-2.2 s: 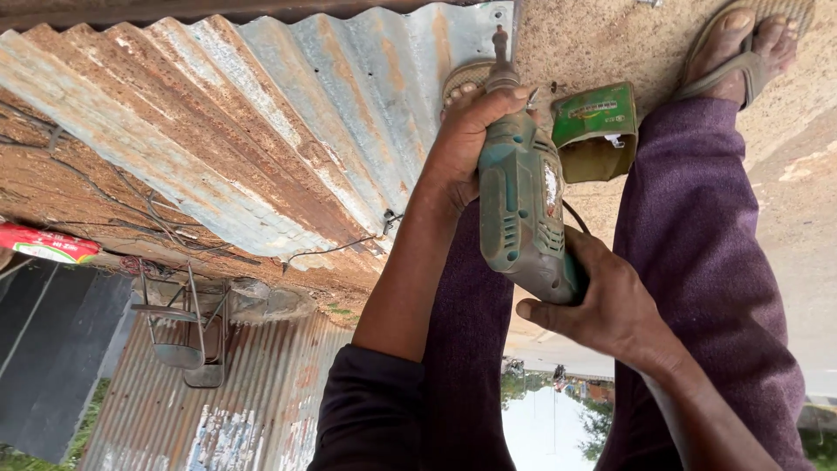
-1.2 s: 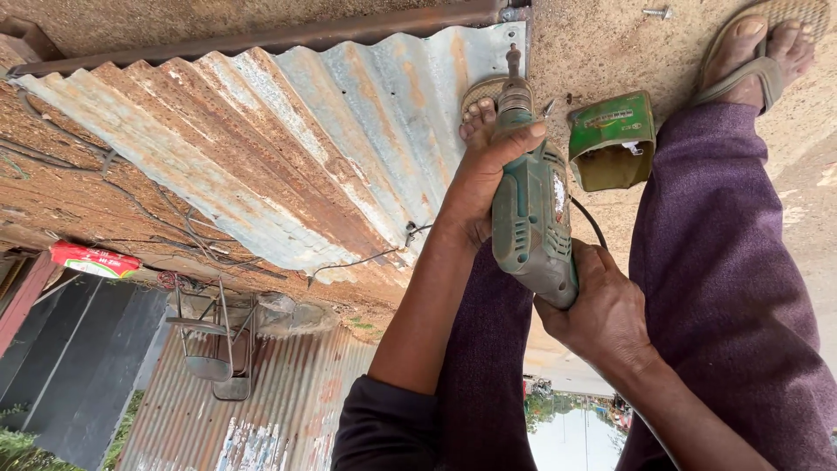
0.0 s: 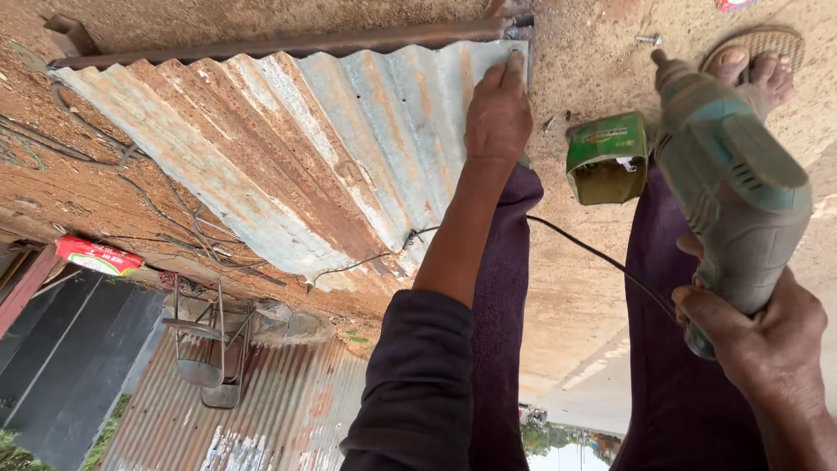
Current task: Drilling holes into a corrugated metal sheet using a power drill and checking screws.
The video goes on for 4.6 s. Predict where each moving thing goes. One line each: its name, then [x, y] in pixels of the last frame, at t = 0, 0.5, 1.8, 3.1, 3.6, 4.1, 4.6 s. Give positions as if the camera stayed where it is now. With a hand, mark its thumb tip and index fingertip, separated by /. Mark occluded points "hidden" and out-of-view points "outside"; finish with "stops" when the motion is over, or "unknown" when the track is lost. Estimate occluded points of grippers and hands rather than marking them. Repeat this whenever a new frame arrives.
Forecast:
green corded power drill: [727, 170] [806, 194] [767, 130] [575, 352] [560, 354] [557, 344] [557, 280]
small metal screw: hidden hidden hidden [505, 265] [509, 242] [514, 219] [541, 175]
left hand: [519, 87]/[510, 63] [559, 125]/[560, 114] [533, 192]/[536, 185] [495, 263]/[507, 259] [503, 263]/[515, 259] [509, 221]/[521, 223] [540, 176]/[546, 178]
right hand: [684, 302]/[702, 261] [751, 290]/[752, 251] [722, 220]/[743, 219] [585, 412]/[598, 383] [573, 406]/[583, 379] [594, 411]/[603, 374] [573, 341]/[592, 307]

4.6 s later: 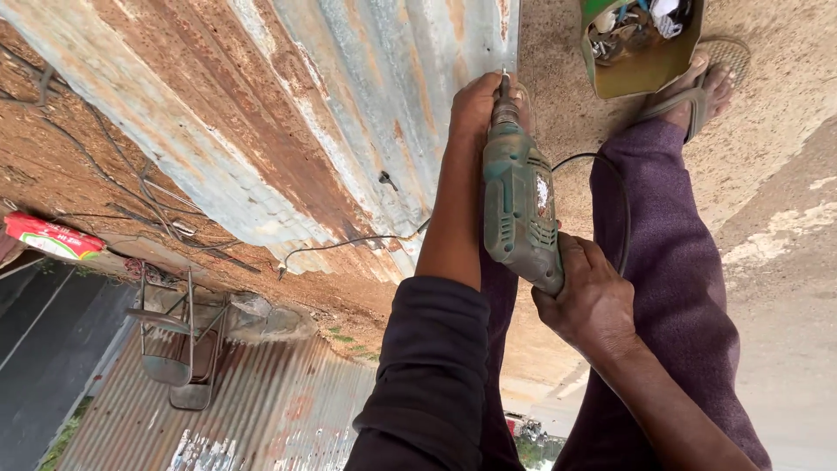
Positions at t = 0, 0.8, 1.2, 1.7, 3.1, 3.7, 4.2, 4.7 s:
green corded power drill: [518, 196] [520, 180] [529, 184] [540, 176] [506, 280] [541, 263] [582, 245] [581, 239]
left hand: [503, 72]/[512, 77] [508, 57]/[519, 62] [496, 78]/[490, 77] [428, 230]/[438, 224] [455, 232]/[470, 234] [433, 254]/[438, 257] [493, 188]/[482, 167] [492, 220]/[454, 203]
right hand: [539, 281]/[565, 232] [537, 264]/[566, 216] [547, 266]/[576, 223] [558, 249]/[574, 226] [538, 344]/[522, 355] [569, 334]/[563, 322] [588, 319]/[588, 297] [578, 307]/[586, 291]

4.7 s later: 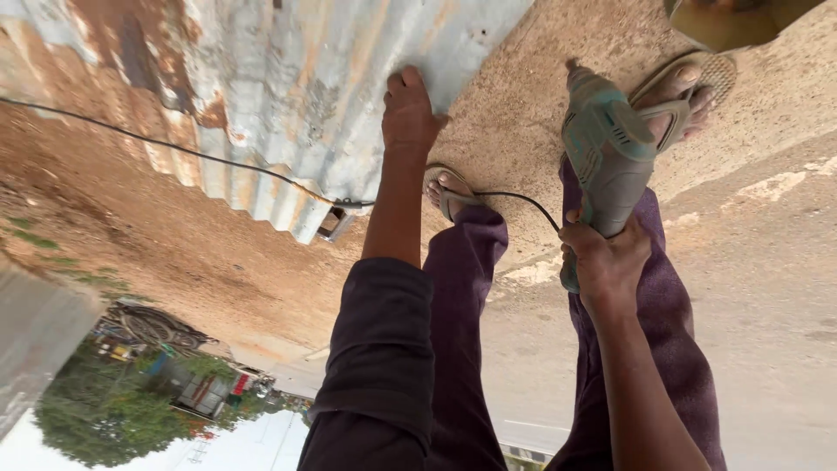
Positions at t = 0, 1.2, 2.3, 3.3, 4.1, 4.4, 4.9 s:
green corded power drill: [607, 147] [586, 95] [606, 117] outside outside outside outside
left hand: [447, 122]/[411, 77] outside outside outside outside outside outside
right hand: [569, 230]/[578, 216] [563, 164]/[578, 156] [603, 219]/[621, 198] [617, 97]/[670, 47] [599, 101]/[666, 26] [601, 81]/[669, 17] [670, 45]/outside

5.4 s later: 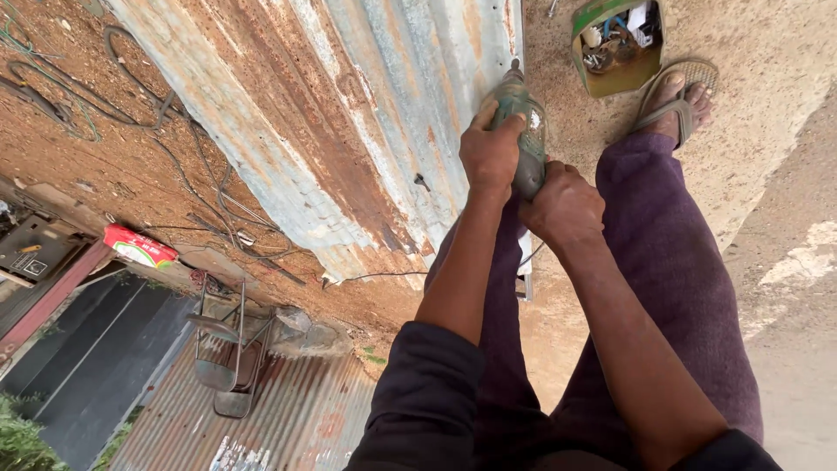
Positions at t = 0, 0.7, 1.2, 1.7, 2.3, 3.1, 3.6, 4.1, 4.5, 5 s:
green corded power drill: [521, 131] [516, 110] [515, 108] [511, 104] [514, 102] [506, 98] stops
left hand: [521, 117]/[494, 104] [518, 99]/[495, 83] [514, 99]/[492, 83] [492, 94]/[482, 90] [478, 99]/[482, 110] [470, 93]/[477, 106] stops
right hand: [528, 205]/[550, 178] [510, 194]/[541, 170] [504, 189]/[537, 164] [507, 194]/[541, 161] [506, 186]/[549, 166] [493, 182]/[537, 160] [486, 189]/[533, 166] stops

